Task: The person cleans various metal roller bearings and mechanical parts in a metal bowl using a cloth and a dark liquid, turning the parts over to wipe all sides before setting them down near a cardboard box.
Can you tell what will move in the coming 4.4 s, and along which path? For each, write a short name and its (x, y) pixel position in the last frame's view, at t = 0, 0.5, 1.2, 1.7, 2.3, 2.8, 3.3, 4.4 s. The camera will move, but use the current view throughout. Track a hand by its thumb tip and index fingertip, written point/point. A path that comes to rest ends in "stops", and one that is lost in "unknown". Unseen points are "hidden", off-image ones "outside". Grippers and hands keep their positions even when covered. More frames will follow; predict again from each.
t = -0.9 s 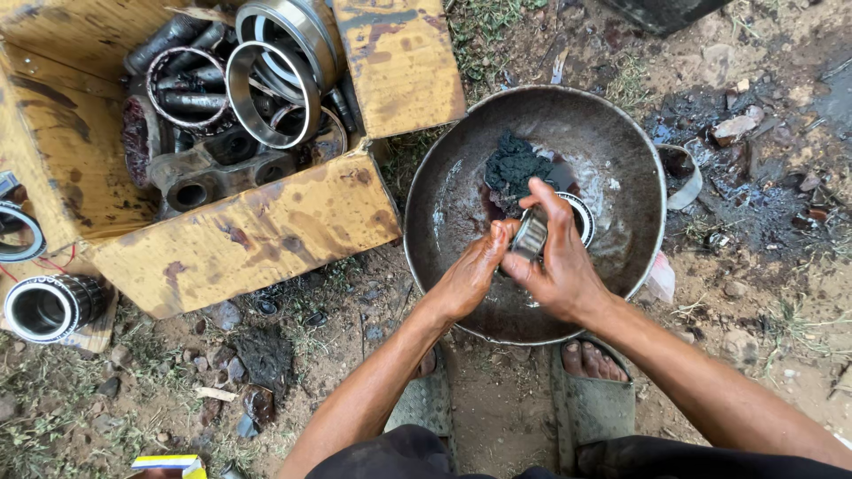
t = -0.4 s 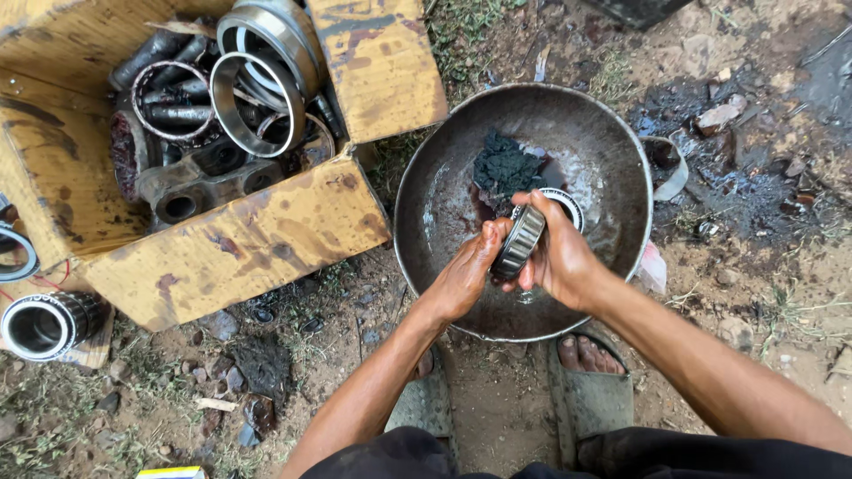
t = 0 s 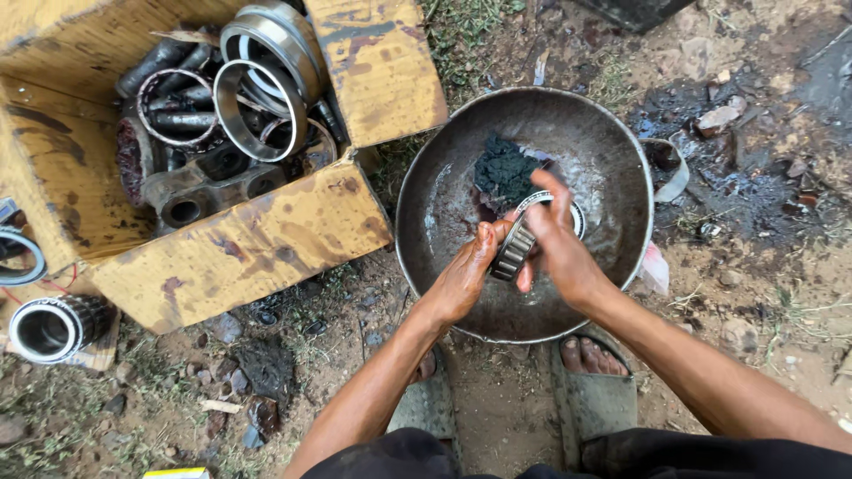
right hand: (526, 216)/(527, 183) (512, 237)/(537, 178) (507, 237)/(531, 179) (522, 216)/(517, 199) (505, 250)/(538, 187) (522, 220)/(505, 201) (538, 206)/(528, 189) (540, 192)/(512, 204)

